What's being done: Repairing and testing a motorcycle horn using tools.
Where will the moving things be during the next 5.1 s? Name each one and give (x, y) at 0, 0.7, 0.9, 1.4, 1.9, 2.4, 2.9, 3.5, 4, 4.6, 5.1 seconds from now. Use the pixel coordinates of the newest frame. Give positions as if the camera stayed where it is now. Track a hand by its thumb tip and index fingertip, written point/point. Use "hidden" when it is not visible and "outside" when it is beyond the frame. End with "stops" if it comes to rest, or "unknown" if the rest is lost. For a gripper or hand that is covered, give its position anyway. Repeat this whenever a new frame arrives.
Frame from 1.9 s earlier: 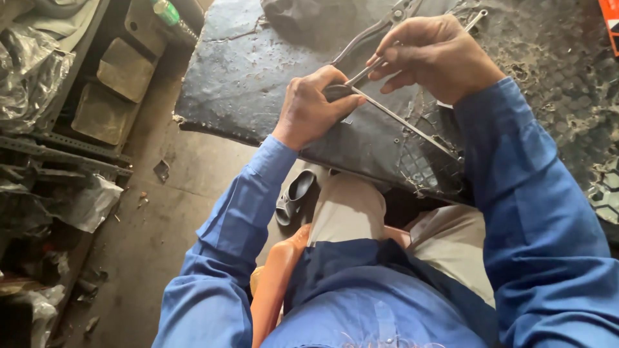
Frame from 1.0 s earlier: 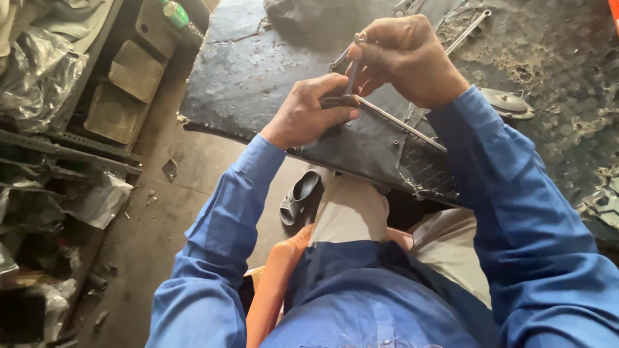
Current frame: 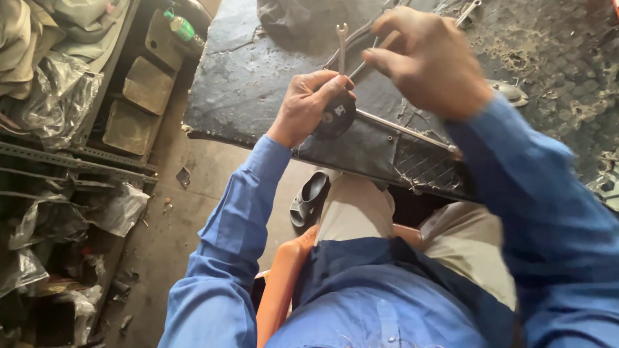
small silver wrench: (341, 52) (363, 78) (364, 80) (368, 73) (364, 77) (363, 79) (367, 80) (354, 58) (349, 53) (350, 56) (350, 63)
long orange-handled screwdriver: (426, 138) (426, 138) (426, 138) (426, 138) (426, 138) (426, 138) (426, 138) (431, 139) (438, 187) (402, 218) (396, 217)
left hand: (343, 80)/(352, 88) (341, 82)/(351, 95) (335, 86)/(350, 94) (330, 83)/(348, 89) (331, 88)/(351, 91) (334, 89)/(352, 95) (346, 93)/(362, 101) (331, 75)/(341, 87) (331, 73)/(332, 81) (329, 81)/(335, 85) (329, 86)/(337, 91)
right hand: (369, 58)/(375, 43) (371, 57)/(366, 58) (373, 60)/(366, 60) (376, 55)/(369, 55) (376, 58)/(369, 57) (375, 60)/(368, 61) (372, 59)/(365, 61) (452, 163)/(466, 147) (476, 245)/(473, 214) (439, 268)/(416, 253) (433, 270)/(409, 257)

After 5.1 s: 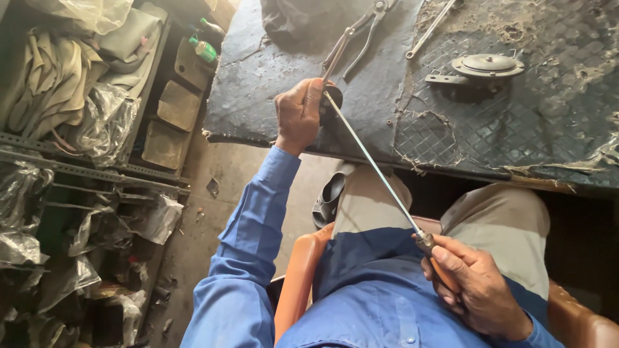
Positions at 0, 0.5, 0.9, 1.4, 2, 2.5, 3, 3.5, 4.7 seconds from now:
small silver wrench: (336, 55) (339, 57) (341, 62) (353, 64) (346, 58) (347, 50) (348, 45) (353, 45) (335, 37)
long orange-handled screwdriver: (399, 201) (397, 201) (400, 207) (411, 205) (427, 198) (435, 190) (440, 185) (434, 187) (457, 166)
left hand: (318, 80)/(328, 83) (318, 82)/(327, 87) (322, 85)/(329, 87) (333, 86)/(332, 92) (335, 83)/(331, 96) (338, 75)/(330, 93) (337, 70)/(328, 86) (337, 70)/(326, 89) (322, 57)/(323, 75)
right hand: (440, 252)/(418, 241) (443, 253)/(417, 241) (447, 256)/(425, 254) (449, 265)/(433, 244) (454, 257)/(453, 229) (477, 240)/(475, 205) (507, 230)/(481, 219) (481, 248)/(465, 225) (527, 221)/(565, 192)

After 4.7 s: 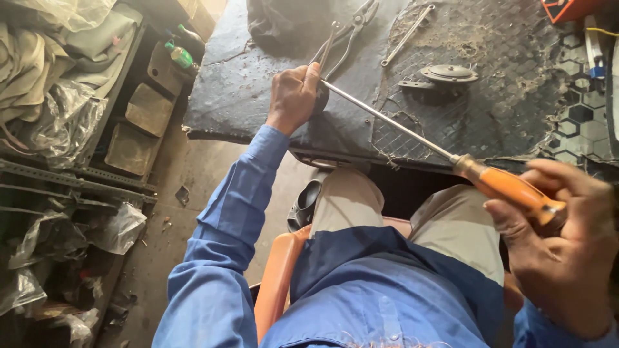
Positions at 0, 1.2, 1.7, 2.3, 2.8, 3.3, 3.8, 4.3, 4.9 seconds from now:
round black motorcycle horn: (320, 98) (320, 96) (320, 98) (320, 95) (319, 100) (315, 97) (309, 98) (302, 106) (304, 102)
small silver wrench: (327, 45) (329, 49) (329, 50) (332, 50) (335, 55) (340, 72) (330, 72) (325, 78) (311, 90)
long orange-handled screwdriver: (440, 152) (448, 148) (451, 148) (452, 144) (450, 150) (471, 146) (436, 100) (415, 97) (415, 97)
left hand: (315, 62)/(313, 80) (315, 63)/(313, 81) (316, 62)/(315, 83) (319, 63)/(316, 81) (321, 64)/(318, 84) (319, 62)/(315, 81) (311, 74)/(312, 74) (296, 65)/(307, 84) (294, 83)/(305, 92)
right hand: (502, 190)/(530, 168) (505, 190)/(557, 144) (509, 189)/(546, 149) (512, 185)/(548, 148) (508, 182)/(534, 157) (525, 186)/(538, 170) (470, 139)/(479, 124) (337, 87)/(336, 79) (311, 95)/(312, 95)

